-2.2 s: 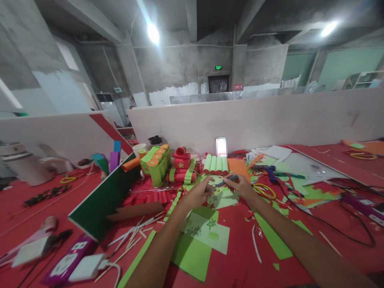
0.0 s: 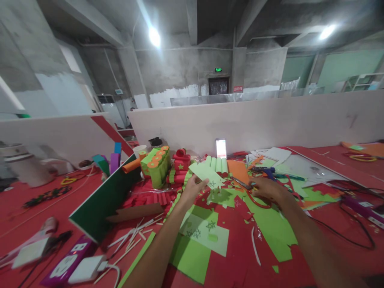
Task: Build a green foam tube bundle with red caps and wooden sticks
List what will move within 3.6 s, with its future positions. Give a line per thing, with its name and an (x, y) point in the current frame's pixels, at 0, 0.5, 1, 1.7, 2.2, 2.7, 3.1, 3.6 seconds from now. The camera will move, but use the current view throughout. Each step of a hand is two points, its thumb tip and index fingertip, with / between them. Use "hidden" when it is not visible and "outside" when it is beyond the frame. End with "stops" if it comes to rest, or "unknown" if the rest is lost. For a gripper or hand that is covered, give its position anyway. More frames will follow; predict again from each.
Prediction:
light green foam sheet with drawn stars: (207, 174) (203, 172) (194, 169) stops
red-handled scissors: (251, 190) (246, 179) (238, 183) (221, 191) (220, 189) stops
right hand: (253, 193)/(249, 187) (250, 185)/(246, 179) unknown

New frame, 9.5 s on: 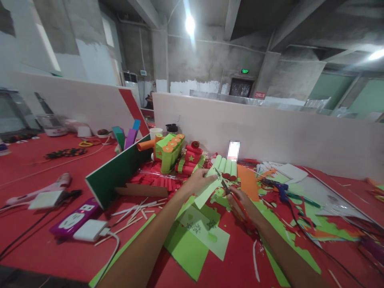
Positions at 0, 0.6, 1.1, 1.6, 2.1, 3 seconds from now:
light green foam sheet with drawn stars: (208, 190) (211, 188) (221, 174) (216, 172) (207, 175) (203, 173)
red-handled scissors: (230, 195) (232, 193) (238, 188) (238, 190) (232, 190) (233, 193)
left hand: (218, 177)/(216, 181) (217, 173)/(218, 176) (227, 193)/(226, 179) (226, 179)/(227, 182) (222, 175)/(220, 186) (219, 176)/(219, 187)
right hand: (227, 197)/(224, 197) (229, 194)/(228, 197) (238, 186)/(233, 188) (231, 191)/(228, 185) (226, 194)/(226, 195) (228, 194)/(228, 197)

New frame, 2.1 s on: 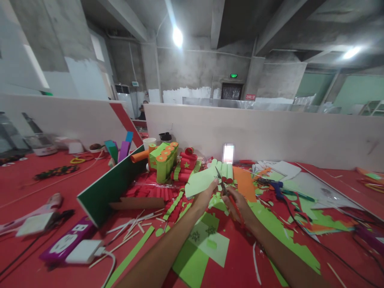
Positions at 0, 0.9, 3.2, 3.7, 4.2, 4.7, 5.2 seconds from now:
light green foam sheet with drawn stars: (202, 181) (198, 179) (213, 167) stops
left hand: (216, 179)/(215, 191) (214, 181)/(215, 191) (212, 179)/(208, 177) stops

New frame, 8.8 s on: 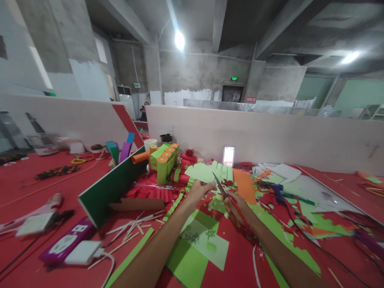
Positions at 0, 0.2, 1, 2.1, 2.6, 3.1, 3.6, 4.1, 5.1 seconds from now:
light green foam sheet with drawn stars: (202, 173) (202, 173) (204, 170) (209, 169) (209, 170) (208, 170) (211, 170) (221, 174) (222, 177)
left hand: (215, 184)/(216, 189) (215, 184)/(216, 188) (215, 183)/(212, 182) (215, 184)/(215, 183) (215, 185)/(214, 184) (216, 185)/(215, 184) (215, 186)/(214, 184) (213, 182)/(209, 181) (211, 184)/(207, 179)

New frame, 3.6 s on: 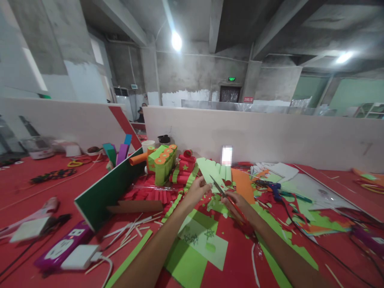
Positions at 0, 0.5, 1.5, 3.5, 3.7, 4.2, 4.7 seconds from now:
light green foam sheet with drawn stars: (209, 170) (220, 175) (220, 177) (222, 179) stops
left hand: (213, 186)/(212, 185) (211, 182)/(207, 181) stops

